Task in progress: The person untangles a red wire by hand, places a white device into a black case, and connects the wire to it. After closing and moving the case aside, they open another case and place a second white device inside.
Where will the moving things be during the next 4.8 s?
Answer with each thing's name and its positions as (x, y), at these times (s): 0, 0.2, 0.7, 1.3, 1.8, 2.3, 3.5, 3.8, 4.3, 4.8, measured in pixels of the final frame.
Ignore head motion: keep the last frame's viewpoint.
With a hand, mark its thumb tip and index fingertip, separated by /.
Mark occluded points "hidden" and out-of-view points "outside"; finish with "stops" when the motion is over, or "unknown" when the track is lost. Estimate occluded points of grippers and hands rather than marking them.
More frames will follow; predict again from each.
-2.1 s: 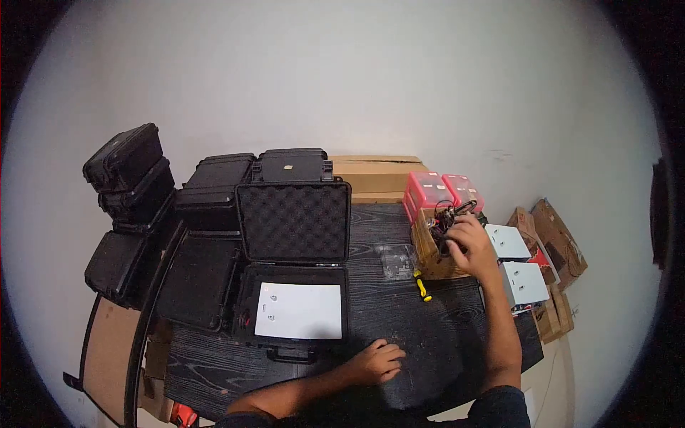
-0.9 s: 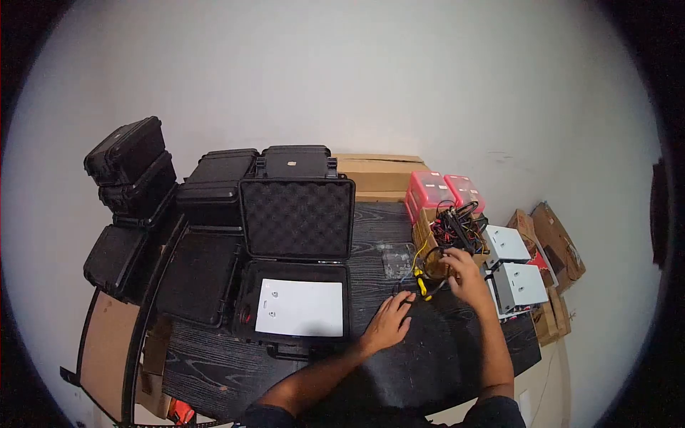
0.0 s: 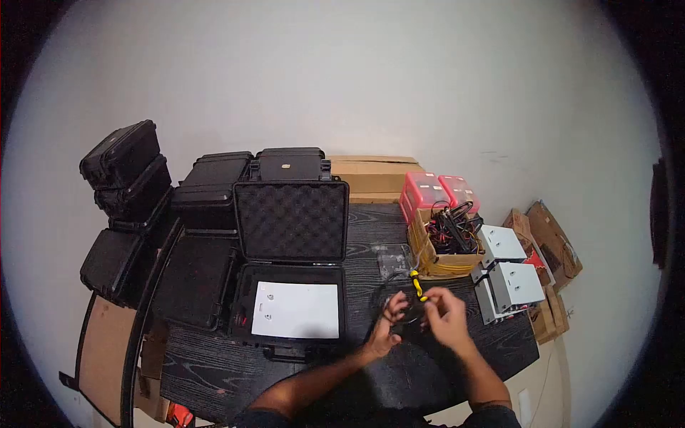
long black cable with yellow and blue leads: (400, 300) (389, 308) (395, 314) (384, 310) (381, 303) (382, 303) (383, 315) (385, 318) (384, 324) (389, 330)
left hand: (411, 337)/(401, 296) (401, 327)/(402, 308) (402, 339)/(410, 326) (392, 329)/(390, 315) (379, 317)/(382, 311) (379, 319)/(382, 307) (389, 344)/(369, 314) (390, 380)/(385, 362) (378, 356)/(383, 345) (377, 357)/(379, 347)
right hand: (427, 304)/(426, 297) (410, 325)/(409, 314) (432, 234)/(430, 231) (377, 197)/(379, 192) (367, 239)/(363, 230) (397, 316)/(394, 310) (403, 308)/(400, 295) (403, 315)/(404, 301) (392, 311)/(389, 302) (390, 330)/(390, 317)

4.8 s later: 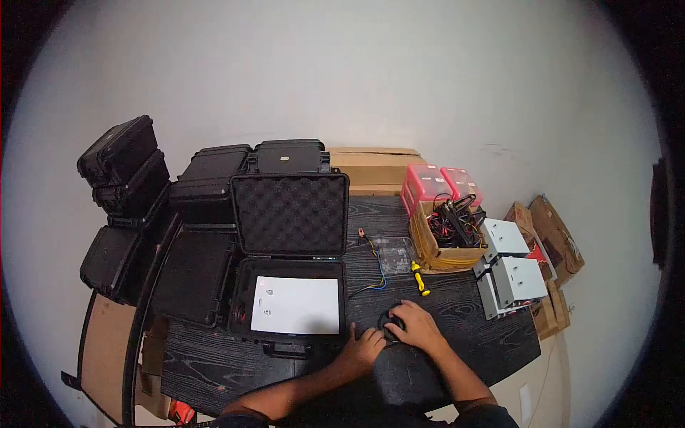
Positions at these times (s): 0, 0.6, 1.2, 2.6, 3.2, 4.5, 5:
long black cable with yellow and blue leads: (390, 325) (391, 335) (391, 328) (391, 331) (382, 330) (384, 335) (375, 328)
left hand: (377, 352)/(380, 343) (379, 347)/(387, 329) (380, 354)/(383, 341) (377, 354)/(386, 346) (380, 354)/(387, 344) (381, 355)/(384, 334) (384, 361)/(383, 331)
right hand: (391, 326)/(392, 312) (400, 348)/(387, 338) (405, 345)/(393, 340) (404, 340)/(391, 336) (391, 355)/(389, 342) (395, 349)/(396, 342) (386, 318)/(378, 308)

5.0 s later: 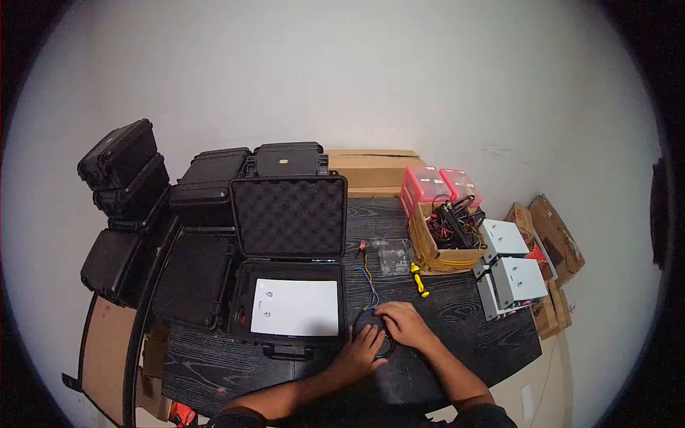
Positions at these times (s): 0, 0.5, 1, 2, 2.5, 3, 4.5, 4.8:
long black cable with yellow and blue leads: (375, 330) (381, 336) (388, 342) (394, 339) (358, 307) (258, 274) stops
left hand: (384, 362)/(382, 332) (385, 361)/(381, 331) (384, 361)/(382, 332) (378, 356)/(384, 340) (348, 326)/(341, 316) (258, 291)/(245, 261) (248, 269)/(252, 266) (248, 274)/(254, 264)
right hand: (386, 319)/(378, 309) (384, 320)/(370, 316) (399, 347)/(386, 327) (406, 337)/(397, 327) (368, 301)/(370, 284) (267, 263)/(266, 252) (301, 285)/(294, 276) (311, 279)/(300, 274)

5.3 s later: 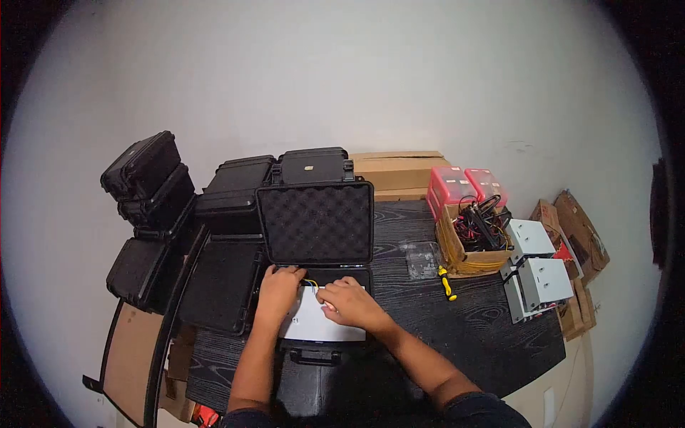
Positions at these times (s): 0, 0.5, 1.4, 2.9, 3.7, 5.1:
long black cable with yellow and blue leads: (291, 281) (296, 281) (280, 285) (280, 283) (282, 283) (276, 288)
left hand: (297, 283)/(302, 271) (307, 284)/(307, 275) (263, 272)/(264, 262) (279, 280)/(284, 276) (293, 283)/(298, 275) (256, 287)/(255, 277)
right hand: (322, 309)/(322, 300) (348, 274)/(343, 267) (338, 288)/(337, 278) (328, 287)/(322, 279) (330, 287)/(320, 271) (326, 289)/(328, 281)

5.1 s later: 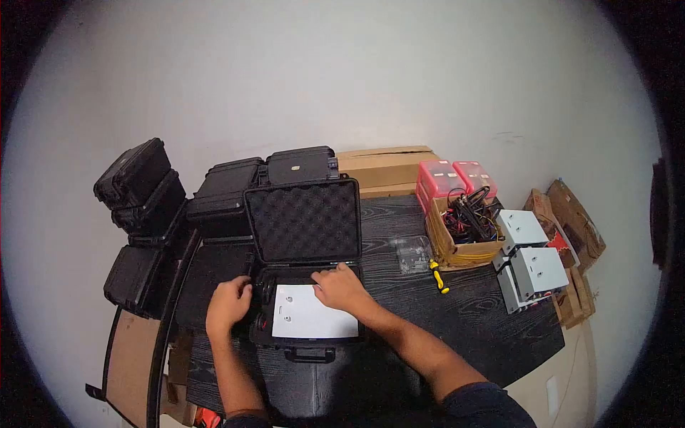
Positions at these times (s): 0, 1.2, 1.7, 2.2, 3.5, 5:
short black cable with red and blue leads: hidden hidden (474, 205) (483, 194) (416, 337) (305, 274)
left hand: (248, 287)/(247, 277) (271, 288)/(259, 289) (380, 358)/(382, 344) (394, 373)/(401, 363) (390, 362)/(400, 343) (293, 276)/(302, 265)
right hand: (316, 287)/(319, 279) (449, 211)/(455, 200) (487, 213)/(488, 212) (501, 208)/(501, 202) (428, 354)/(426, 342) (317, 277)/(310, 268)

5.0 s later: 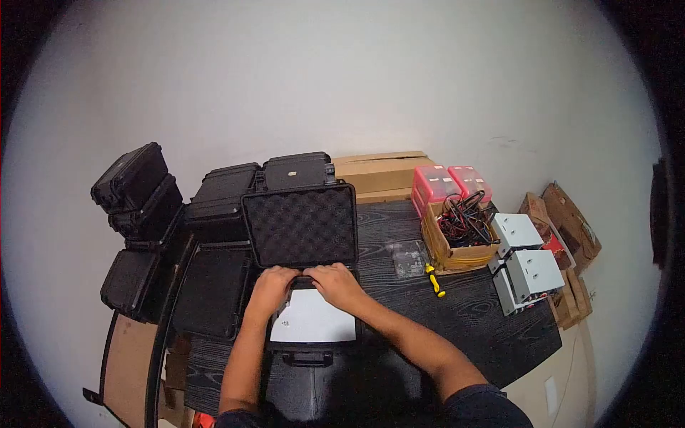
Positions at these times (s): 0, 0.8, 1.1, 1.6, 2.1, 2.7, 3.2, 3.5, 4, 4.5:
short black cable with red lead: hidden hidden hidden (469, 218) (468, 205) (444, 266) (417, 326) (414, 331) (408, 345) (404, 358)
left hand: (291, 280)/(299, 270) (287, 288)/(293, 278) (288, 286)/(297, 277) (306, 292)/(307, 281) (312, 297)/(309, 282) (386, 366)/(398, 348) (392, 361)/(398, 336) (386, 356)/(396, 340) (386, 359)/(399, 343) (386, 373)/(402, 358)
right hand: (314, 281)/(307, 273) (329, 285)/(331, 280) (366, 264)/(367, 257) (480, 236)/(485, 232) (483, 216)/(484, 212) (454, 294)/(454, 282) (433, 340)/(431, 331) (427, 349)/(425, 333) (415, 357)/(410, 337) (408, 367)/(398, 350)

